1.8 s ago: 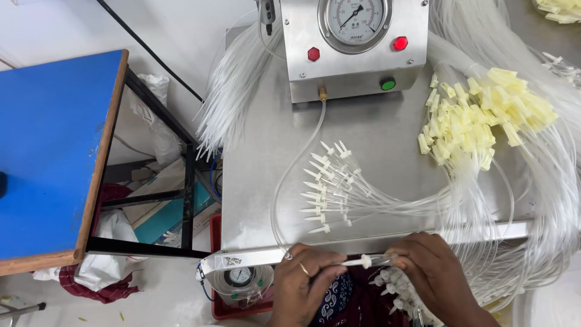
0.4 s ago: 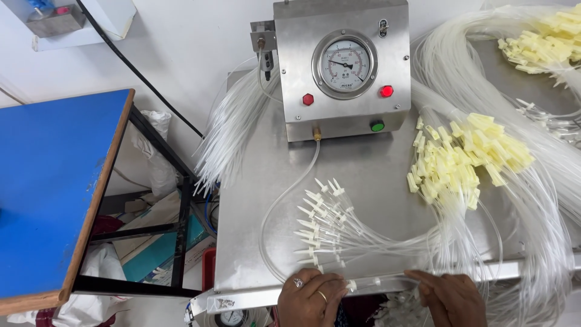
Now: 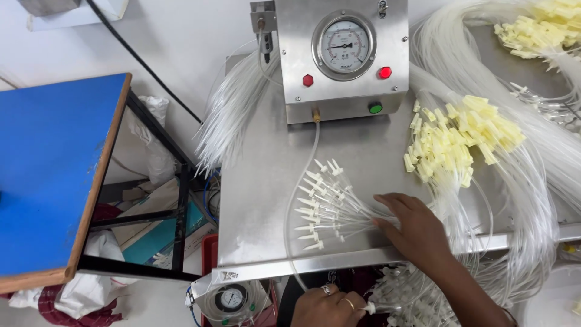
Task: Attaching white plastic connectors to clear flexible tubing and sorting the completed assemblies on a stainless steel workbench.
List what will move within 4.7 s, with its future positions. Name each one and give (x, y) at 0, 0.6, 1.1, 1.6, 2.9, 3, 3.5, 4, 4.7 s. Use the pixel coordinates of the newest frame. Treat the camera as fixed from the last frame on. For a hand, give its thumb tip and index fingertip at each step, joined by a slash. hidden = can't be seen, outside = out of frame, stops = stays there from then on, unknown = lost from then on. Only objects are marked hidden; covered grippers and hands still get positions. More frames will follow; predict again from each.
clear air hose of the pressure tester: (290, 202) (292, 204) (284, 191) (287, 189) (274, 187) (273, 186) (287, 194) (279, 191) (281, 186)
clear tube with white spike connector: hidden (336, 182) (370, 277) (375, 273) (364, 265) (362, 265) (371, 297) (369, 295) hidden
clear tube with white spike connector: hidden hidden hidden hidden hidden hidden hidden (363, 249) (368, 282)
left hand: (359, 313)/(352, 310) (365, 317)/(357, 314) (339, 283)/(337, 274) (347, 283)/(345, 273) (347, 270)/(343, 269) (345, 268)/(342, 265) (351, 303)/(345, 299) (356, 304)/(345, 279) (345, 288)/(344, 282)
right hand: (376, 221)/(376, 200) (375, 208)/(375, 200) (374, 279)/(364, 261) (378, 272)/(374, 262) (418, 259)/(411, 250) (416, 257)/(409, 249) (379, 246)/(380, 236) (362, 261)/(358, 232) (372, 287)/(364, 268)

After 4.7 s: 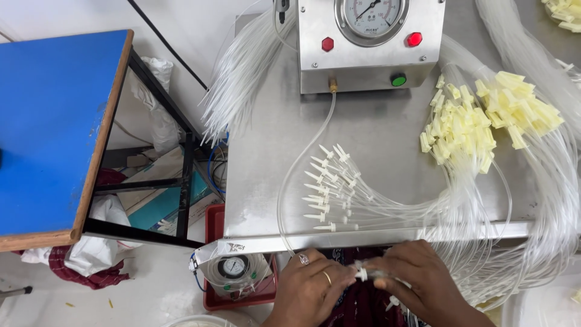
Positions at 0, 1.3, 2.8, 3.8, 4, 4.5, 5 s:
clear air hose of the pressure tester: (290, 170) (274, 175) (274, 173) (280, 179) (290, 191) (283, 187) (281, 181)
clear tube with white spike connector: hidden hidden (368, 257) (367, 286) (377, 296) hidden hidden
left hand: (350, 279)/(349, 272) (339, 276)/(337, 270) (346, 263)/(344, 256) (343, 292)/(340, 288) (353, 303)/(351, 297) (364, 314)/(351, 286) (343, 285)/(339, 275)
right hand: (377, 280)/(370, 259) (428, 247)/(424, 236) (413, 261)/(411, 255) (403, 236)/(402, 228) (363, 222)/(365, 215) (363, 281)/(349, 254) (369, 288)/(358, 261)

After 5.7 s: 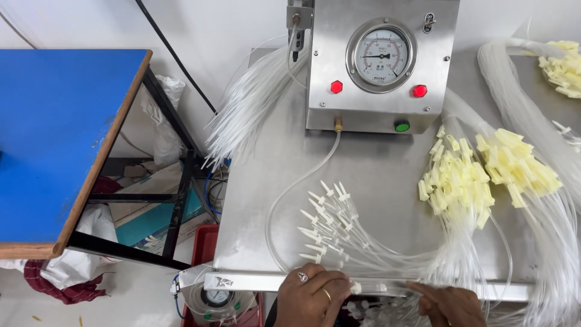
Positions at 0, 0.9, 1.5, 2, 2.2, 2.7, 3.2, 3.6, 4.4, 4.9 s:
clear air hose of the pressure tester: (281, 193) (284, 199) (289, 207) (293, 205) (290, 206) (284, 199) (282, 190) (280, 197) (296, 218) (290, 208)
clear tube with white spike connector: (369, 288) (367, 303) hidden hidden hidden hidden hidden hidden hidden hidden
clear tube with white spike connector: hidden hidden (357, 268) (365, 305) (382, 294) (356, 291) (364, 287) (363, 285) outside hidden
clear tube with white spike connector: hidden hidden hidden hidden hidden hidden hidden hidden (336, 266) (367, 301)
left hand: (348, 291)/(346, 285) (341, 305)/(341, 299) outside/(347, 301) (350, 312)/(343, 303) (344, 305)/(338, 294) (329, 296)/(331, 292) (338, 293)/(341, 287) (339, 291)/(340, 285) outside (335, 311)/(332, 298)
right hand: (424, 293)/(416, 280) (422, 265)/(418, 255) (365, 273)/(369, 237) (370, 304)/(364, 289) (389, 298)/(382, 285) (394, 305)/(391, 288) (419, 293)/(412, 279) (423, 295)/(411, 281) (325, 276)/(331, 260) (360, 302)/(361, 287)

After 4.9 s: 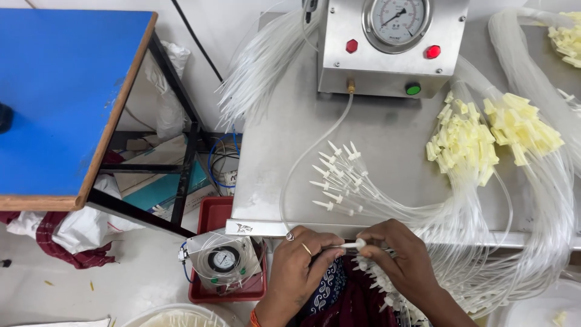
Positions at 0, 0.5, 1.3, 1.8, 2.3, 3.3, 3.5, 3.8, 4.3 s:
clear air hose of the pressure tester: (299, 158) (290, 151) (285, 155) (302, 166) (294, 163) (293, 167) (295, 166) (294, 165) (292, 153)
clear tube with white spike connector: (370, 245) (352, 247) (361, 247) hidden hidden hidden hidden hidden hidden
clear tube with white spike connector: hidden hidden hidden hidden (371, 255) (371, 270) (369, 270) (374, 267) (381, 243)
left hand: (341, 252)/(338, 241) (329, 245)/(326, 244) (340, 251)/(341, 246) (350, 291)/(344, 289) (341, 268)/(337, 260) (346, 277)/(344, 265) (347, 276)/(346, 264) (342, 271)/(339, 258) (355, 247)/(357, 240)
right hand: (364, 248)/(364, 236) (390, 251)/(394, 241) (402, 257)/(392, 244) (389, 222)/(395, 214) (370, 261)/(363, 236) (373, 275)/(373, 263) (372, 275)/(373, 264) (376, 272)/(377, 259) (404, 244)/(395, 228)

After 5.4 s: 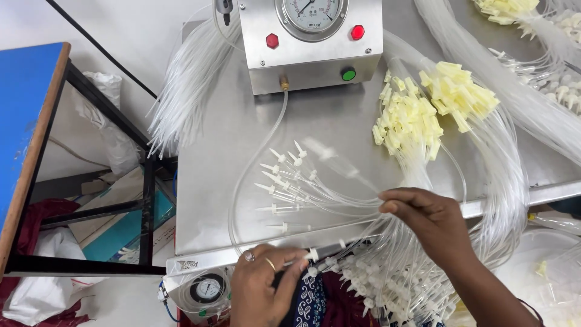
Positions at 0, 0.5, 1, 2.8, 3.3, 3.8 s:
clear tube with white spike connector: (328, 249) (324, 245) (332, 242) (357, 261) (353, 258) (350, 256)
clear tube with white spike connector: (338, 163) (373, 208) hidden hidden hidden hidden
left hand: (303, 262)/(302, 249) (299, 258)/(298, 248) (306, 257)/(304, 246) (326, 265)/(328, 261) unknown
right hand: (394, 204)/(388, 200) (436, 223)/(422, 212) (399, 270)/(390, 254) (400, 253)/(391, 248) unknown

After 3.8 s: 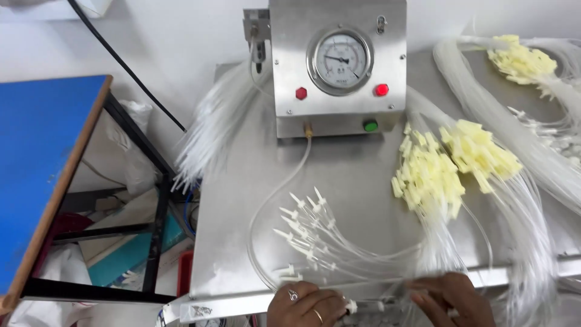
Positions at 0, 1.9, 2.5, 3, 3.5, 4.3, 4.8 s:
clear air hose of the pressure tester: hidden hidden hidden (259, 213) (283, 226) (260, 219) (247, 214)
clear tube with white spike connector: hidden hidden hidden (366, 324) outside hidden hidden
clear tube with white spike connector: hidden hidden hidden hidden (325, 278) (363, 302) (347, 305)

